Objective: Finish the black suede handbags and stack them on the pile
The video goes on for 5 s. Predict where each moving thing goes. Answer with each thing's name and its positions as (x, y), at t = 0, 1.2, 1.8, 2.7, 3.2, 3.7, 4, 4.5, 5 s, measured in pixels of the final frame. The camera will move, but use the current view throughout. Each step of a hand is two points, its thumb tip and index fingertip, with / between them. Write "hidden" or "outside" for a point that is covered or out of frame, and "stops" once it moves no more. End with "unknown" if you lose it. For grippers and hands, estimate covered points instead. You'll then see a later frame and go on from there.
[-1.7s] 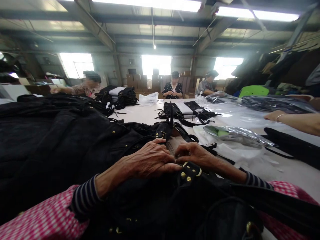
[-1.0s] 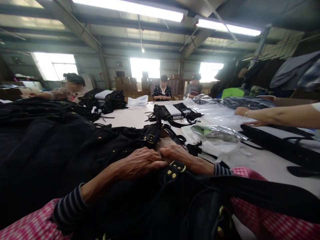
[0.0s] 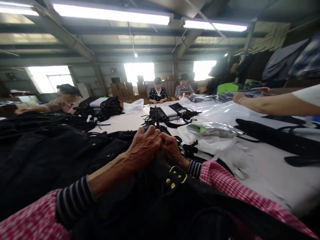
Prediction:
black suede handbag with gold buckles: (153, 195) (149, 188) (150, 183) (153, 192) (157, 197) (159, 196) (163, 198) (160, 197) (160, 197)
right hand: (160, 140)/(160, 144) (246, 160)/(250, 163) (272, 191)/(279, 200) (247, 163)/(256, 171) (263, 183)/(270, 190) (197, 142)/(197, 144) (197, 141)/(197, 141) (189, 127)/(193, 125) (158, 139)/(163, 139)

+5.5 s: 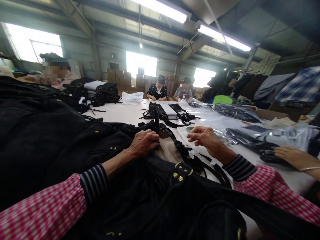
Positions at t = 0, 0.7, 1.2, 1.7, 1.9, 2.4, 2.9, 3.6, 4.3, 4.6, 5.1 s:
black suede handbag with gold buckles: (158, 192) (150, 186) (155, 191) (159, 191) (161, 192) (161, 192) (159, 191) stops
right hand: (186, 135)/(192, 137) (190, 148)/(192, 149) (183, 146)/(186, 148) (175, 149)/(179, 151) (183, 142)/(186, 145) (186, 143)/(188, 146) (171, 142)/(166, 142) (167, 142)/(169, 146) (167, 142)/(168, 145) (166, 141)/(168, 145) (163, 142)/(165, 146)

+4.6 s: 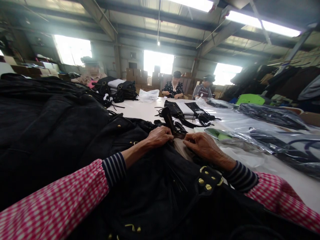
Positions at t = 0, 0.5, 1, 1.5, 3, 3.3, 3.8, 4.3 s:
black suede handbag with gold buckles: (175, 193) (174, 192) (174, 190) (172, 191) (176, 183) (177, 185) (180, 188) (179, 192)
left hand: (172, 138)/(171, 141) (171, 142)/(174, 141) (173, 140)/(174, 141) (170, 143)/(172, 143) (181, 135)/(181, 137) (181, 135)/(181, 138) (178, 138)/(181, 140) (177, 141)/(179, 143)
right hand: (185, 141)/(186, 145) (181, 142)/(183, 146) (193, 142)/(185, 139) (189, 143)/(185, 145) (186, 130)/(184, 134) (183, 132)/(183, 137) (181, 134)/(183, 140) (178, 139)/(182, 146)

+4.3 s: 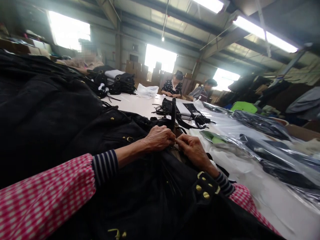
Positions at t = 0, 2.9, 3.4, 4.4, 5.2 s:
black suede handbag with gold buckles: (170, 193) (167, 177) (168, 181) (171, 181) (192, 211)
left hand: (173, 141)/(175, 143) (176, 119)/(171, 118) (178, 121)/(175, 123) (175, 121)/(170, 124) outside
right hand: (175, 139)/(178, 147) (185, 124)/(181, 123) (190, 130)/(186, 130) (213, 164)/(207, 165) (224, 170)/(214, 166)

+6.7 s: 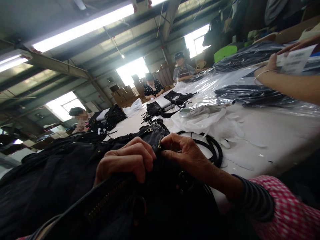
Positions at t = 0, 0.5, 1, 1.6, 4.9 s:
black suede handbag with gold buckles: (147, 177) (142, 176) (137, 177) (139, 180) outside
left hand: (146, 187)/(138, 187) (181, 195)/(166, 206) (173, 192)/(162, 201) (198, 206)/(190, 205) outside
right hand: (161, 153)/(162, 147) (175, 165)/(174, 162) (172, 162)/(173, 162) (184, 160)/(187, 166) (70, 153)/(84, 154)

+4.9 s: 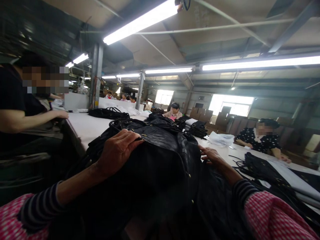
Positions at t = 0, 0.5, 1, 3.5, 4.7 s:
black suede handbag with gold buckles: (153, 173) (144, 169) (135, 169) (156, 149) (156, 149)
black suede handbag with gold buckles: (220, 207) (220, 207) (220, 207) outside outside
left hand: (143, 141)/(141, 141) (94, 124)/(95, 123) unknown
right hand: (200, 145)/(199, 151) (195, 136)/(197, 141) (189, 147)/(189, 154) unknown

